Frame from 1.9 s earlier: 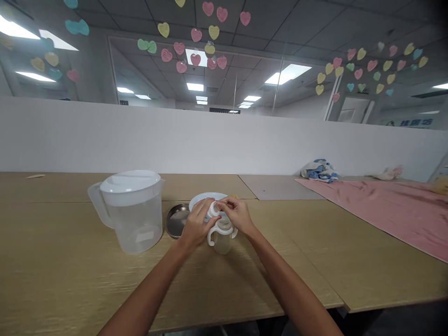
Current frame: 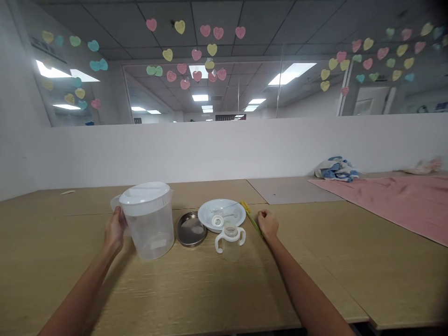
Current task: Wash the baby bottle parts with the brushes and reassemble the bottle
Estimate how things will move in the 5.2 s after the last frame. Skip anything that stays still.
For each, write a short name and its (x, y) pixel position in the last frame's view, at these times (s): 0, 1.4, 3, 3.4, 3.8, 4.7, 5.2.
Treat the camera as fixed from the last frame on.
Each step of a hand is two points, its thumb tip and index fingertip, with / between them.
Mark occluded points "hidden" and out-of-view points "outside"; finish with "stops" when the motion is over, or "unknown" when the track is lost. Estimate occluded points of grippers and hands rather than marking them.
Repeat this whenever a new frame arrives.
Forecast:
clear plastic pitcher with lid: (149, 221) (186, 207) hidden (152, 219) stops
yellow sponge brush with green handle: (251, 216) (251, 216) (251, 216) (251, 216) (248, 212) (232, 200) (231, 205)
left hand: (122, 206)/(131, 211) (179, 175)/(171, 187) unknown
right hand: (261, 213)/(258, 213) (261, 216)/(258, 216) (261, 217)/(258, 217) (253, 214)/(254, 219) (252, 217)/(253, 221) (244, 208)/(240, 204) (242, 212)/(239, 210)

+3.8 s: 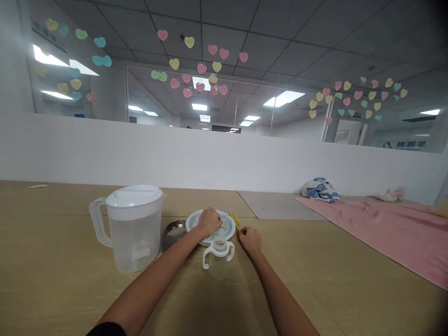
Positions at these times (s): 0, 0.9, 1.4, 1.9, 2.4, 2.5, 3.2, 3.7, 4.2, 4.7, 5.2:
yellow sponge brush with green handle: (237, 225) (224, 211) (222, 217) (222, 229) (222, 220) (223, 222) (224, 216) (225, 216) (224, 216) (220, 221) (222, 224)
weighted bottle straw with disc top: hidden (210, 211) (204, 215) (199, 216) (198, 216) (197, 215) (179, 225) (180, 230) (180, 238) stops
left hand: (220, 220)/(220, 223) (205, 210)/(207, 211) (207, 216)/(207, 217) (203, 215)/(199, 219) (202, 216)/(199, 220) (200, 214)/(197, 217) (181, 226)/(182, 225) (199, 220)/(199, 222) (197, 216)/(200, 217) (203, 223)/(202, 214) (208, 222)/(204, 213)
right hand: (240, 231)/(240, 234) (233, 221)/(229, 216) (231, 224)/(228, 222) (234, 231)/(234, 235) (235, 227)/(231, 227) (235, 228)/(232, 229) (236, 224)/(233, 225) (236, 224)/(233, 226) (235, 224)/(232, 225) (234, 227)/(228, 223) (234, 231)/(228, 227)

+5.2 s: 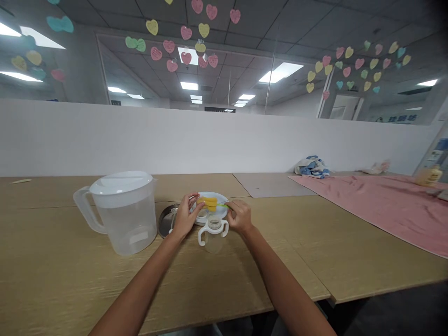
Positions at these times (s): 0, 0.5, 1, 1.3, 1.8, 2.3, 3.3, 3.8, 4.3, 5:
yellow sponge brush with green handle: (216, 203) (215, 202) (210, 205) (210, 203) (209, 200) (211, 194) (213, 196) stops
clear dome bottle cap: (197, 203) (198, 202) (195, 205) (196, 203) (189, 202) (186, 206) (172, 208) (168, 215) stops
left hand: (203, 203)/(198, 196) (204, 207)/(203, 195) (195, 202)/(196, 200) (199, 208)/(200, 199) (193, 201)/(190, 194) (191, 205)/(188, 193) (180, 207)/(180, 197) (205, 213)/(209, 214) unknown

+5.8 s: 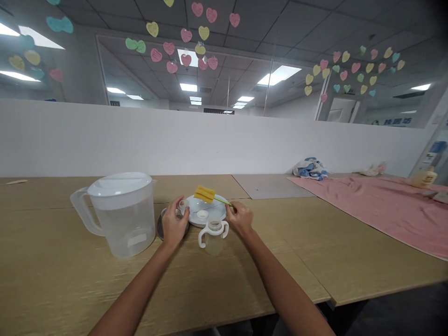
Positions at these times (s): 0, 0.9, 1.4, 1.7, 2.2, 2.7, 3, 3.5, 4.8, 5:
white bottle collar ring: (202, 215) (202, 215) (202, 215) (202, 215) (202, 215) (202, 215) (200, 214) (197, 213) (188, 202) (189, 201)
clear silicone nipple: (183, 206) (181, 210) (179, 208) (173, 211) (175, 215) hidden hidden hidden hidden hidden
left hand: (187, 208)/(183, 198) (190, 210)/(184, 206) (184, 209)/(184, 205) (175, 212)/(177, 207) (174, 217)/(176, 212) (183, 213)/(185, 208) (208, 211)/(205, 219) (199, 220)/(198, 216) (186, 210)/(188, 208) (186, 210)/(189, 208)

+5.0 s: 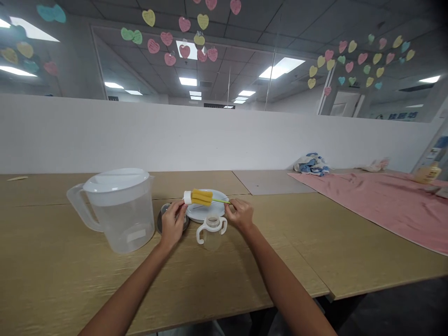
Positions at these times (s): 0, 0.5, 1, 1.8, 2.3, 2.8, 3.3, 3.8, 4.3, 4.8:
yellow sponge brush with green handle: (211, 200) (210, 201) (213, 195) (210, 198) (210, 198) (211, 196) (228, 179) (218, 186) (214, 186) (237, 186)
clear baby bottle with white handles: (212, 232) (212, 232) (212, 232) (212, 232) (212, 232) (212, 232) (210, 230) (187, 189) (193, 188) (194, 184)
white bottle collar ring: (188, 197) (186, 199) (173, 205) (174, 203) (178, 215) (176, 221) stops
left hand: (185, 206)/(188, 204) (183, 206)/(187, 204) (178, 205)/(171, 202) (178, 204)/(173, 197) (181, 216)/(176, 201) (213, 231)/(211, 215) (215, 227)/(210, 210) (199, 195)/(200, 180) (205, 196)/(208, 184) (202, 189)/(205, 194)
right hand: (227, 203)/(229, 205) (227, 203)/(228, 205) (229, 201)/(229, 203) (227, 202)/(228, 204) (226, 203)/(227, 204) (228, 202)/(228, 203) (241, 189)/(241, 193) (238, 186)/(243, 190) (227, 187)/(231, 190) (252, 193)/(253, 199)

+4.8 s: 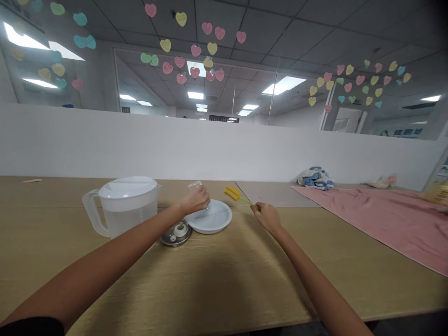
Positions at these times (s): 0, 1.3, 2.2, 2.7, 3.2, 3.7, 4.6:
yellow sponge brush with green handle: (240, 197) (241, 222) stops
clear baby bottle with white handles: (198, 194) (210, 243) stops
weighted bottle straw with disc top: (173, 236) (180, 219) (190, 201) (195, 219) (198, 219) (196, 220) (194, 222)
thin wire straw brush: (206, 216) (209, 213) (206, 206) (198, 202) (189, 202) (188, 205) hidden
left hand: (206, 199)/(208, 204) (185, 219)/(181, 227) (193, 211)/(197, 203) (199, 219)/(199, 218) stops
right hand: (255, 206)/(256, 211) (229, 209)/(229, 205) (206, 191)/(208, 199) (208, 172)/(209, 190) (204, 176)/(210, 195) (194, 181)/(206, 199) (187, 197)/(193, 211)

